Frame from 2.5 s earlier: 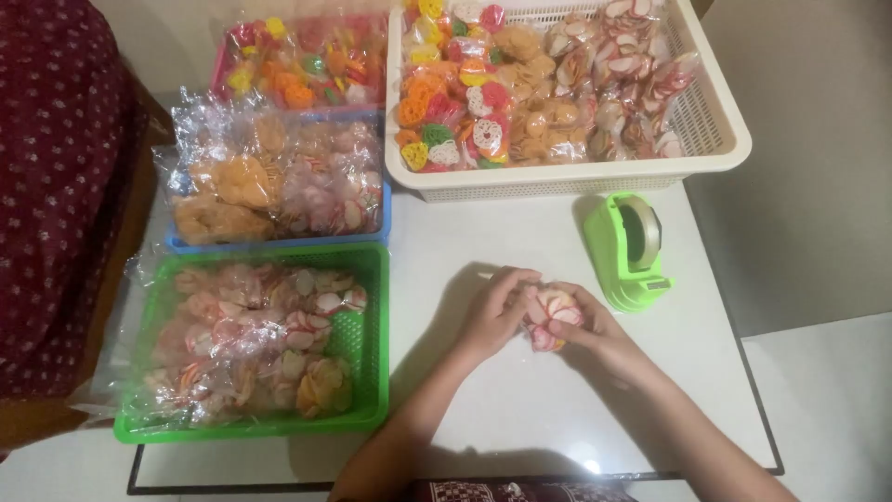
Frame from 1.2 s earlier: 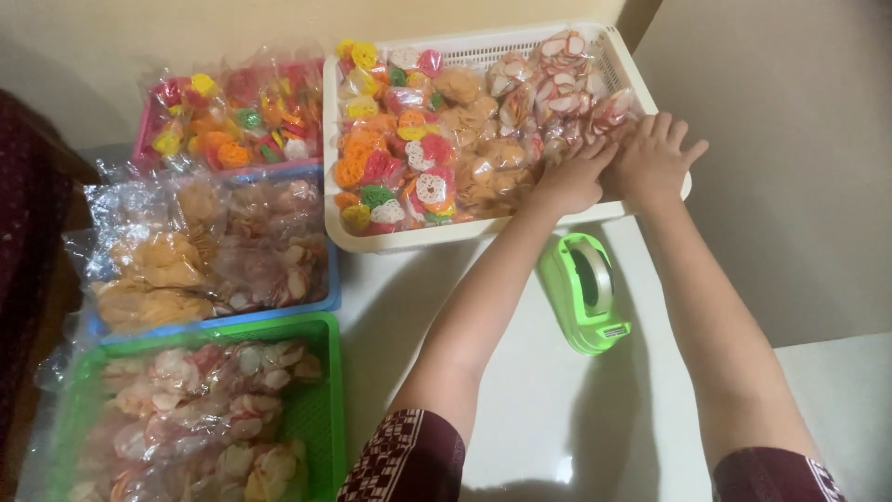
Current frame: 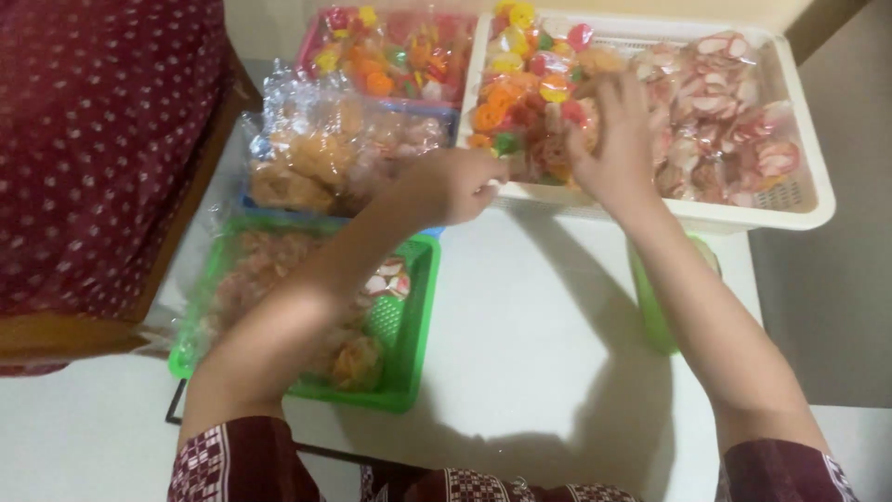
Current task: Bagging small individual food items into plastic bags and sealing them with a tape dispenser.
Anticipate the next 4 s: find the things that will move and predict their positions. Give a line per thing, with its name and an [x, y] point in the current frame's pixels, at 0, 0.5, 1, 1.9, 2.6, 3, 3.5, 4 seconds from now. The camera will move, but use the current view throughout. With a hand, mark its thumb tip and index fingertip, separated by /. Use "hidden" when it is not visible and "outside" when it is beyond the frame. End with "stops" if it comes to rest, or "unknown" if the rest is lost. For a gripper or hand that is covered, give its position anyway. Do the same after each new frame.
clear bag of red- and green-edged white crackers: [387, 276] [368, 287] [394, 247] [564, 293] [568, 318] [563, 325] [562, 321] [564, 311]
left hand: [487, 185]/[497, 185] [348, 249]/[354, 239] [376, 233]/[380, 238] [551, 282]/[563, 281] [585, 328]/[567, 318] [593, 362]/[595, 309] [588, 354]/[579, 319] [581, 344]/[574, 298]
right hand: [577, 124]/[576, 101] [382, 271]/[373, 236] [401, 239]/[400, 242] [582, 286]/[593, 270] [600, 296]/[606, 272] [578, 305]/[576, 304] [581, 298]/[578, 300] [596, 289]/[592, 293]

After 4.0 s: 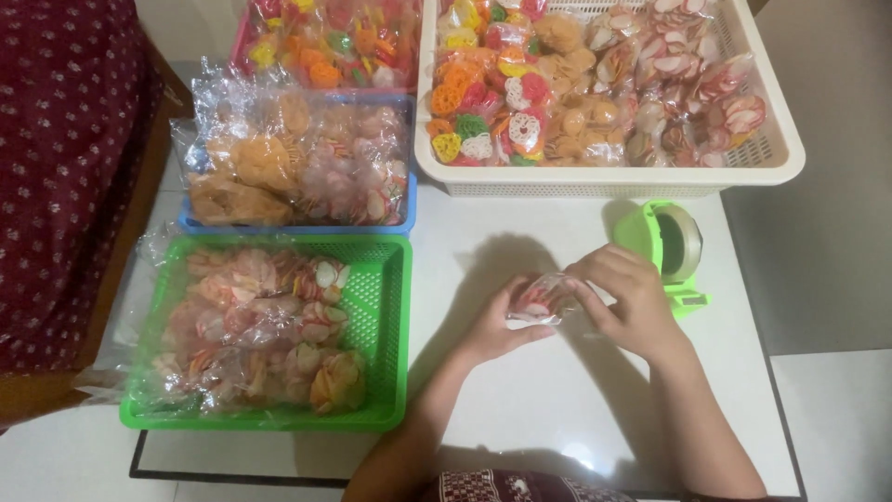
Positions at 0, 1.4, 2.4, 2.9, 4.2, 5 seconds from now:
clear bag of red- and green-edged white crackers: [538, 301] [539, 293] [529, 290] [550, 283] [525, 297] [532, 287]
left hand: [559, 336]/[546, 288] [501, 277]/[520, 261] [502, 270]/[512, 279] [531, 293]/[524, 283] [492, 272]/[536, 277] [495, 271]/[535, 267]
right hand: [566, 280]/[563, 283] [555, 274]/[552, 274] [556, 264]/[557, 253] [588, 258]/[581, 260] [566, 282]/[568, 266] [556, 285]/[551, 288]

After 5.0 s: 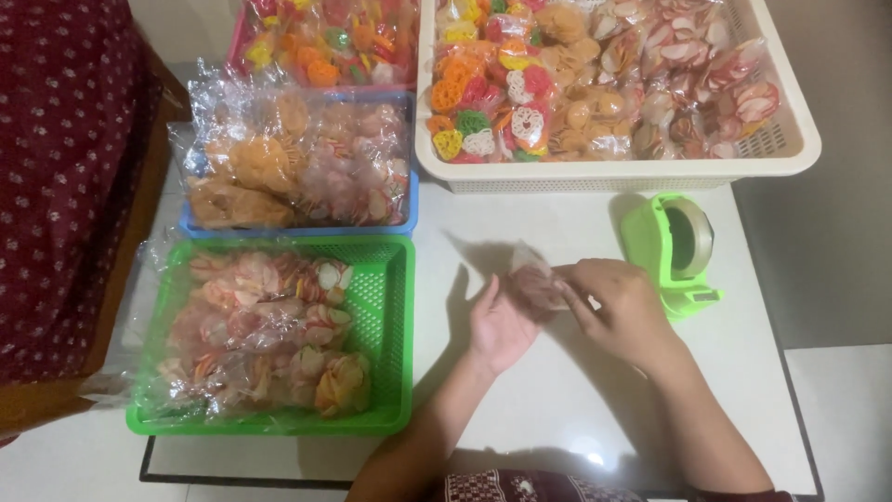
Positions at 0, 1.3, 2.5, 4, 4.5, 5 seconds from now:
left hand: [499, 269]/[540, 264] [543, 301]/[539, 274] [512, 280]/[523, 270] [519, 279]/[525, 272] [532, 285]/[544, 276] [518, 280]/[523, 274]
right hand: [561, 284]/[556, 287] [589, 284]/[575, 265] [588, 228]/[577, 228] [551, 283]/[556, 269] [540, 286]/[544, 289] [542, 277]/[544, 268]

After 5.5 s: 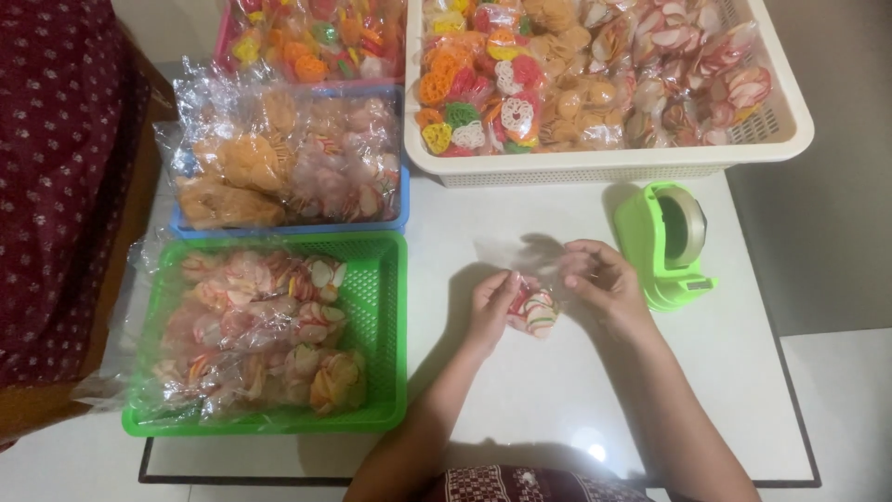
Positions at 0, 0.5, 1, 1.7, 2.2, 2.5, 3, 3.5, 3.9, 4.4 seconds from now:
clear bag of red- and green-edged white crackers: [534, 304] [549, 314] [548, 313] [545, 305] [547, 299] [537, 286] [525, 277] stops
left hand: [522, 270]/[530, 275] [555, 310]/[555, 297] [550, 308]/[551, 292] [529, 294]/[543, 280] [529, 294]/[545, 282] [517, 283]/[531, 268] [505, 270]/[509, 256] [512, 270]/[509, 257] [505, 274]/[510, 258] [522, 279]/[514, 256]
right hand: [563, 277]/[566, 251] [572, 279]/[579, 274] [587, 284]/[586, 274] [606, 272]/[601, 267] [601, 259]/[602, 259] [603, 254]/[600, 243] [556, 273]/[552, 275] [540, 279]/[534, 280] [546, 276]/[547, 270] [544, 268]/[546, 258]

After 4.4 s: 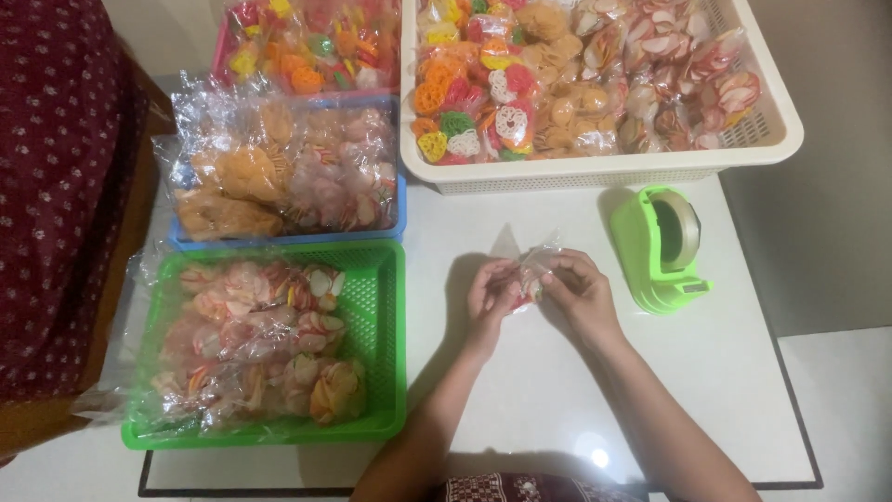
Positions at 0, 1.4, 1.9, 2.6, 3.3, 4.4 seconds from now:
clear bag of red- and green-edged white crackers: [524, 283] [523, 326] [523, 320] [527, 309] [533, 319] [528, 312]
left hand: [519, 283]/[511, 261] [515, 282]/[518, 273] [504, 285]/[517, 289] [524, 283]/[516, 278] [533, 298]/[534, 295] [548, 324]/[545, 293]
right hand: [541, 272]/[543, 262] [527, 304]/[520, 295] [531, 297]/[528, 291] [546, 286]/[538, 284] [538, 299]/[530, 287] [546, 303]/[542, 302]

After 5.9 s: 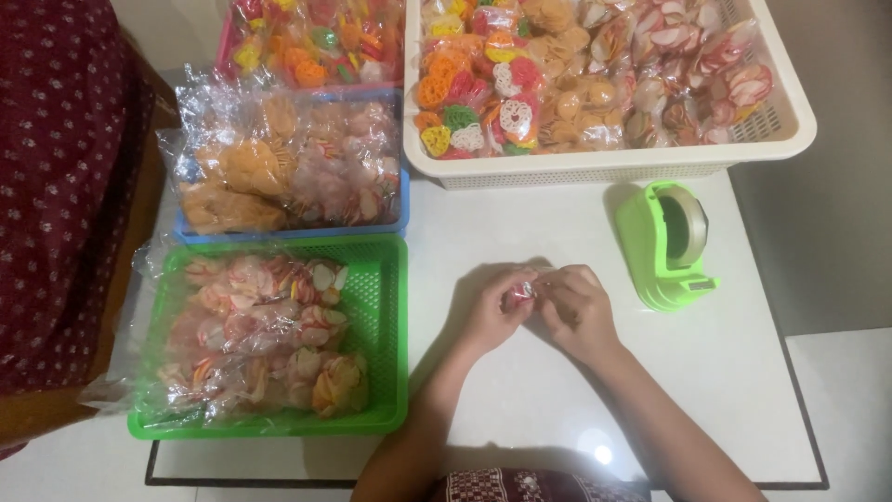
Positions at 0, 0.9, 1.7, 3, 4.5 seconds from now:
clear bag of red- and green-edged white crackers: [523, 293] [518, 279] [517, 278] [518, 276] [549, 284]
left hand: [531, 299]/[535, 269] [522, 285]/[524, 270] [522, 287]/[522, 269] [521, 288]/[520, 267] [543, 302]/[555, 288]
right hand: [542, 296]/[535, 289] [687, 264]/[684, 275] [711, 283]/[707, 291] [690, 293]/[687, 303] [546, 297]/[533, 308]

